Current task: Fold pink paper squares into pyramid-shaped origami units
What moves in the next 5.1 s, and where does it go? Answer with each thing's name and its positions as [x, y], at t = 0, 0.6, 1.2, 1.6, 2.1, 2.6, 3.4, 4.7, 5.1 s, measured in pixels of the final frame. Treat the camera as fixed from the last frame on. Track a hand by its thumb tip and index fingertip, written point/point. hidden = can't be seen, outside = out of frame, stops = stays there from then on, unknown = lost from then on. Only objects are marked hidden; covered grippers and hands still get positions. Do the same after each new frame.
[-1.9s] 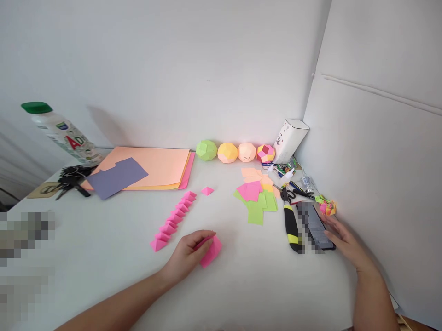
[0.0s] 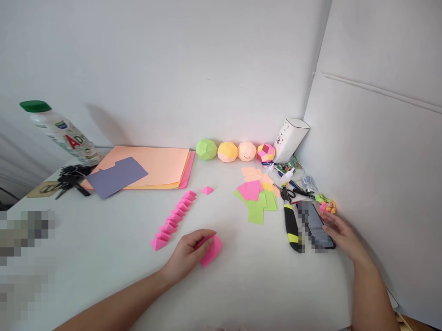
right hand: [323, 225]/[322, 213] [328, 233]/[324, 217] [308, 216]/[302, 201] [312, 216]/[308, 200] [321, 217]/[315, 204] [314, 218]/[312, 203] [318, 215]/[312, 209] [335, 217]/[328, 216] [336, 218]/[330, 215]

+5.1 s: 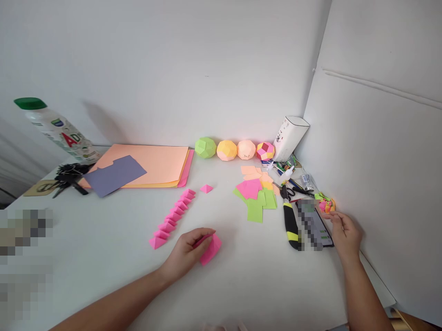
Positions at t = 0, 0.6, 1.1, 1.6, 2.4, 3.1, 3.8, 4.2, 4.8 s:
right hand: [335, 216]/[329, 213] [335, 216]/[329, 214] [334, 216]/[328, 214] [333, 215]/[326, 214] [310, 217]/[309, 200] [320, 218]/[316, 203] [327, 240]/[321, 214] unknown

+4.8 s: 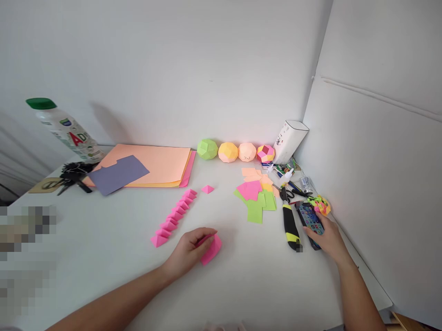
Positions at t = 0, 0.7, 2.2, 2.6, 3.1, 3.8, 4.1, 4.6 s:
black smartphone: [311, 223] [316, 227] [318, 229] [316, 230] [315, 230] [316, 230] [316, 230] [314, 227]
right hand: [304, 225]/[314, 210] [313, 228]/[318, 213] [325, 225]/[324, 217] [326, 228]/[323, 220] [322, 245]/[320, 218] [329, 225]/[327, 221] [329, 222]/[326, 219] [304, 226]/[317, 212]

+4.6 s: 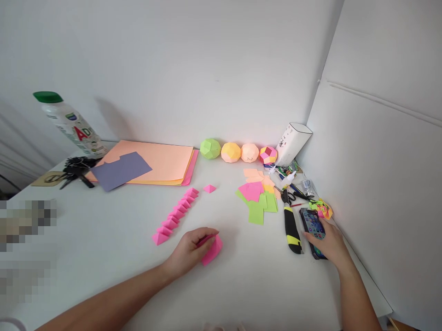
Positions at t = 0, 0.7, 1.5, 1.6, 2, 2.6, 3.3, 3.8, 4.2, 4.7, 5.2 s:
pink paper square: [212, 249] [214, 244] [217, 235] [217, 236] [216, 237] [217, 237] [216, 239] [215, 240] [215, 240] [216, 239] [216, 244]
left hand: [214, 240]/[220, 237] [214, 240]/[220, 232] [214, 237]/[217, 225] [214, 238]/[218, 227] [213, 238]/[220, 227] [216, 240]/[223, 239] [215, 240]/[219, 247] [215, 241]/[219, 250] [214, 242]/[217, 251] [216, 237]/[212, 249] [217, 235]/[217, 244]
right hand: [305, 230]/[318, 217] [283, 224]/[281, 216] [221, 235]/[224, 238] [221, 236]/[225, 239] [220, 238]/[224, 244] [223, 237]/[224, 233] [223, 236]/[222, 235] [223, 235]/[225, 237] [223, 236]/[225, 238] [226, 232]/[227, 235] [221, 237]/[215, 238]

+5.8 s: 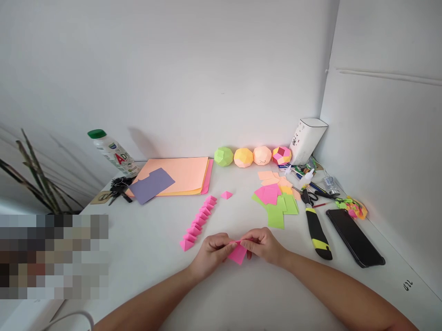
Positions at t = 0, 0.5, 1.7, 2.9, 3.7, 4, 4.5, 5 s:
left hand: [237, 242]/[239, 254] [237, 244]/[235, 252] [238, 244]/[233, 248] [234, 240]/[229, 244] [236, 239]/[236, 234] [235, 239]/[236, 234] [239, 246]/[242, 233] [238, 248]/[241, 235]
right hand: [242, 242]/[238, 247] [240, 247]/[239, 253] [241, 242]/[243, 245] [244, 236]/[246, 242] [245, 236]/[242, 229] [244, 237]/[240, 230] [245, 237]/[246, 236] [242, 242]/[238, 237]

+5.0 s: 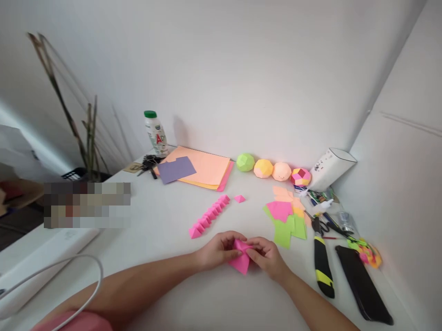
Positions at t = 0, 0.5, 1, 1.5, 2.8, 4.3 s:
pink paper square: [240, 257] [242, 257] [243, 255] [244, 256] [244, 260] [245, 250]
left hand: [246, 254]/[249, 243] [247, 253]/[249, 245] [246, 249]/[246, 244] [246, 250]/[251, 253] [245, 249]/[242, 257] [246, 255]/[248, 240]
right hand: [248, 250]/[244, 245] [247, 251]/[244, 247] [247, 258]/[246, 247] [248, 253]/[245, 250] [248, 250]/[249, 258] [248, 250]/[250, 256]

